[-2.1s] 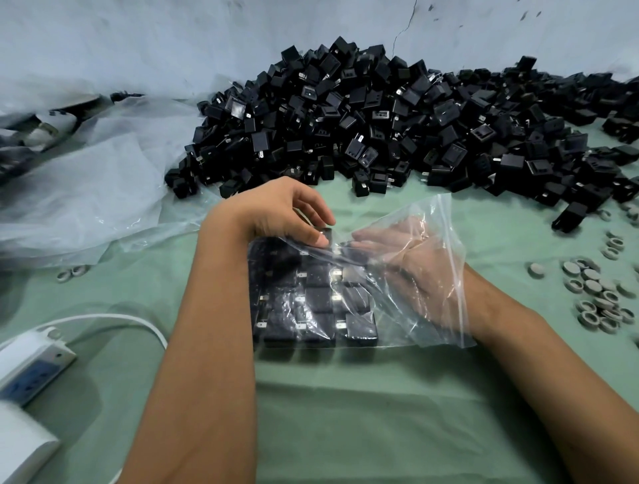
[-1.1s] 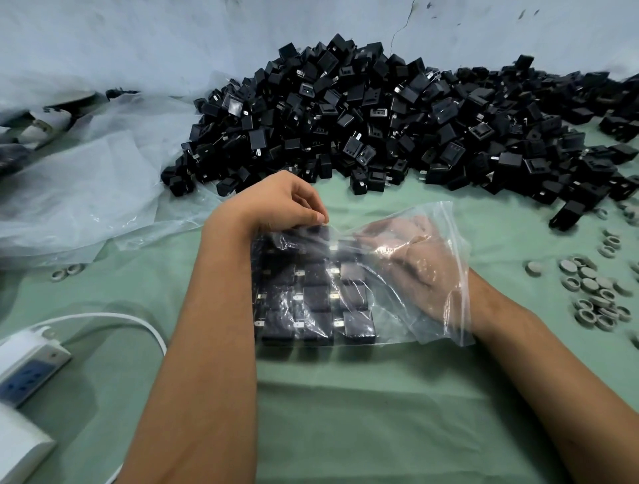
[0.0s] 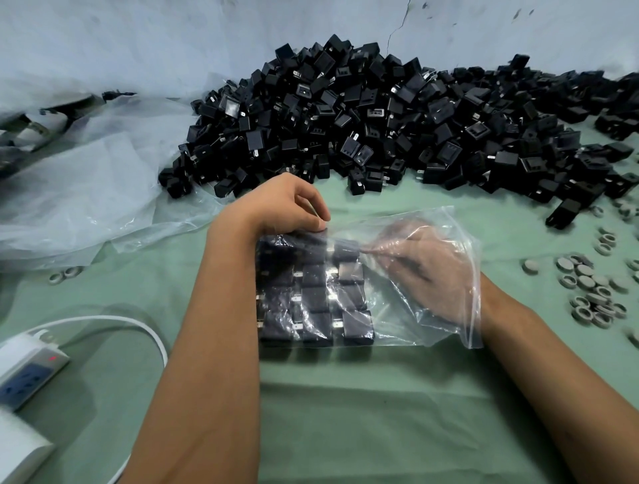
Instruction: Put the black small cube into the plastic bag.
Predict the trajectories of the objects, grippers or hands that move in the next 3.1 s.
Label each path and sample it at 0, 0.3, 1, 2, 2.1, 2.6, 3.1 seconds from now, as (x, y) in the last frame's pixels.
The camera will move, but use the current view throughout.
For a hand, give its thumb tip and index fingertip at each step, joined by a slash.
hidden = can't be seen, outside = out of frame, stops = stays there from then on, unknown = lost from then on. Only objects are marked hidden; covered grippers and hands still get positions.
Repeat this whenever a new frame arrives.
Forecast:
black cube charger: (373, 182) (373, 182) (373, 182) (373, 182) (373, 182) (367, 169) (481, 225)
left hand: (323, 228)/(328, 221) (331, 240)/(335, 234) (344, 245)/(343, 241) (320, 215)/(328, 215) (316, 217)/(321, 217) (309, 221)/(312, 216) (417, 219)/(448, 209)
right hand: (382, 262)/(364, 248) (374, 262)/(365, 264) (379, 255)/(370, 264) (476, 211)/(467, 215) (486, 188)/(473, 195) (353, 188)/(343, 186) (497, 183)/(468, 217)

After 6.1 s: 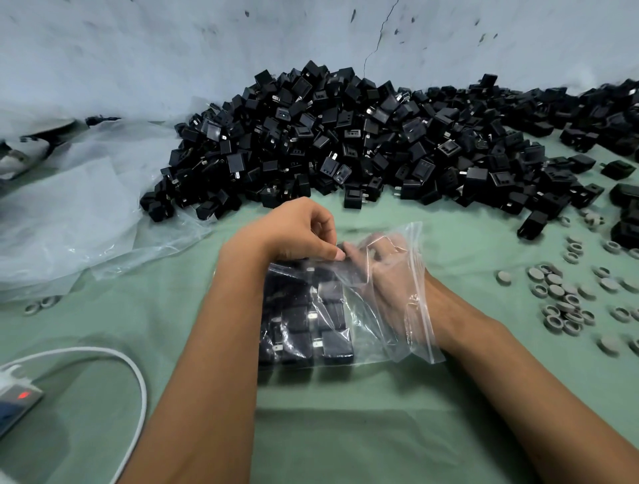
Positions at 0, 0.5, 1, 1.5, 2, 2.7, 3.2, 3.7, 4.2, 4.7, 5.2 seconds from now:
black cube charger: hidden (348, 253) (340, 252) (333, 252) (330, 252) (326, 253) stops
left hand: (343, 259)/(330, 250) (325, 240)/(328, 236) (317, 242)/(324, 238) (305, 228)/(310, 224) (303, 238)/(308, 240) (308, 235)/(316, 239) (318, 238)/(322, 245) (323, 241)/(319, 247) (316, 261)/(321, 242) (326, 261)/(324, 243) (327, 265)/(325, 244)

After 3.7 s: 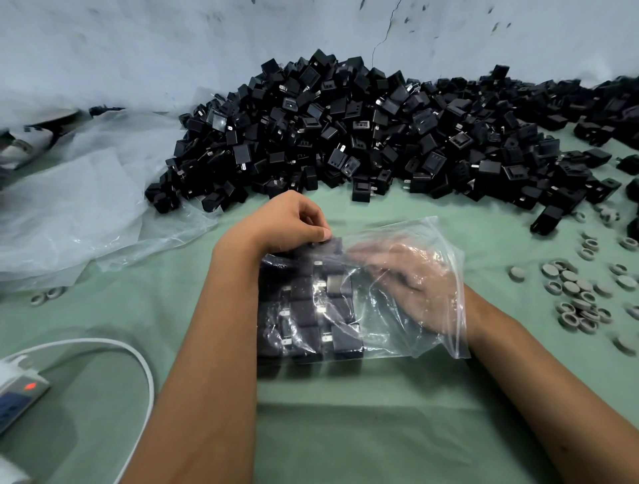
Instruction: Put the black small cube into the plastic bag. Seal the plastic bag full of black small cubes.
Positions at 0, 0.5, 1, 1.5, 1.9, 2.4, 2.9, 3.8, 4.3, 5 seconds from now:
clear zip bag of black cubes: (337, 299) (337, 298) (339, 299) (341, 298) (341, 297) (340, 298) (340, 298) (342, 298) (339, 297) (284, 312)
left hand: (331, 234)/(327, 240) (324, 254)/(330, 235) (335, 255)/(333, 236) (335, 258)/(334, 238) (334, 258)/(332, 238) (335, 257)/(332, 237) (334, 257)/(332, 237) (335, 258)/(331, 240) (322, 231)/(314, 227) (158, 211)/(149, 208)
right hand: (376, 271)/(354, 255) (368, 267)/(348, 251) (374, 272)/(362, 271) (370, 272)/(365, 282) (374, 287)/(361, 296) (365, 310)/(357, 317) (366, 322)/(358, 325) (397, 260)/(400, 275) (476, 208)/(466, 224) (162, 197)/(142, 175)

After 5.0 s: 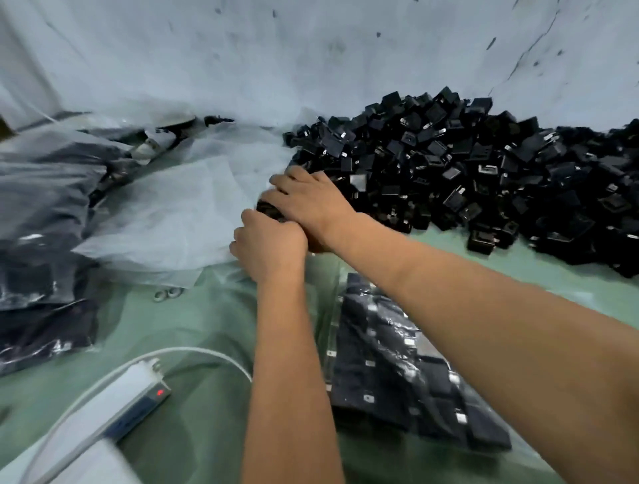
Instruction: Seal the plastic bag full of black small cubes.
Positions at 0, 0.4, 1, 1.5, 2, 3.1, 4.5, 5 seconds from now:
clear zip bag of black cubes: (434, 374) (434, 374) (434, 374) (434, 374) (497, 380) (513, 388) (467, 365) (460, 357)
black cube charger: hidden hidden hidden outside outside (569, 395) (532, 436) (532, 436)
black cube charger: hidden hidden hidden hidden hidden hidden (504, 268) (484, 265)
left hand: (276, 230)/(265, 224) (275, 235)/(265, 227) (288, 241)/(286, 233) (510, 265)/(534, 249) (581, 331)/(611, 331) (614, 344)/outside (507, 276)/(517, 268) (480, 265)/(487, 262)
right hand: (279, 215)/(264, 191) (267, 215)/(266, 199) (371, 223)/(379, 208) (631, 304)/outside outside/(628, 410) (577, 415)/(560, 375) (573, 347)/(568, 359) (597, 312)/(584, 317)

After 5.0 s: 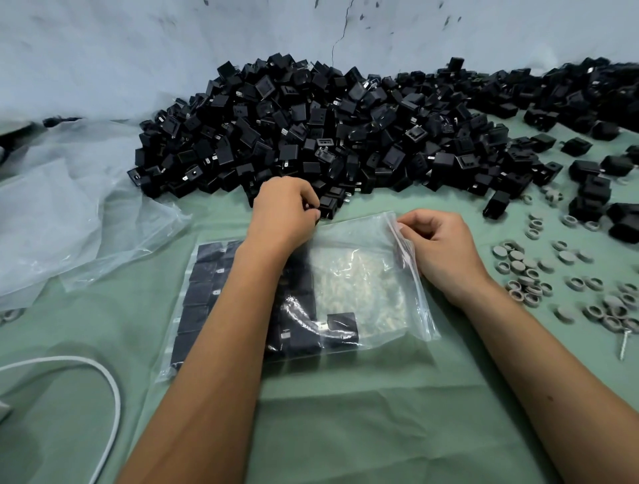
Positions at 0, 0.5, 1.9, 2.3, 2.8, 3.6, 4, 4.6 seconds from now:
clear zip bag of black cubes: (308, 289) (317, 297) (308, 297) (309, 294) (309, 294) (309, 294) (319, 297) (312, 295)
black cube charger: (313, 208) (393, 214) (338, 301) stops
black cube charger: hidden hidden hidden hidden hidden (366, 182) (416, 220) (377, 259)
left hand: (315, 209)/(319, 205) (396, 199)/(369, 200) (383, 230)/(393, 221) (369, 218)/(379, 199) (233, 209)/(254, 203) (293, 201)/(309, 191) (370, 223)/(412, 210) (382, 232)/(397, 229)
right hand: (397, 223)/(388, 229) (387, 227)/(394, 193) (344, 294)/(338, 284) (359, 270)/(360, 274) (329, 160)/(328, 169) (351, 195)/(351, 170) (410, 230)/(410, 207) (383, 264)/(374, 243)

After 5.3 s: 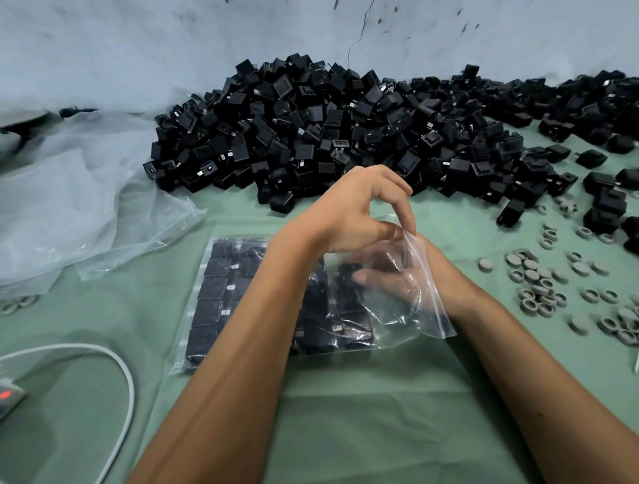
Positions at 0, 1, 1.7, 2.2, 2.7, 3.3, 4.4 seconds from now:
black cube charger: (283, 202) (282, 201) (266, 200) (326, 181) (426, 243) (371, 250) (342, 259)
left hand: (397, 235)/(411, 230) (278, 217)/(284, 195) (249, 208)/(264, 193) (284, 190)/(299, 173) (398, 234)/(412, 238) (395, 220)/(407, 213) (308, 245)/(313, 233)
right hand: (356, 274)/(349, 260) (406, 189)/(399, 193) (270, 214)/(269, 194) (321, 194)/(326, 173) (414, 260)/(414, 233) (376, 263)/(367, 251) (358, 252)/(346, 254)

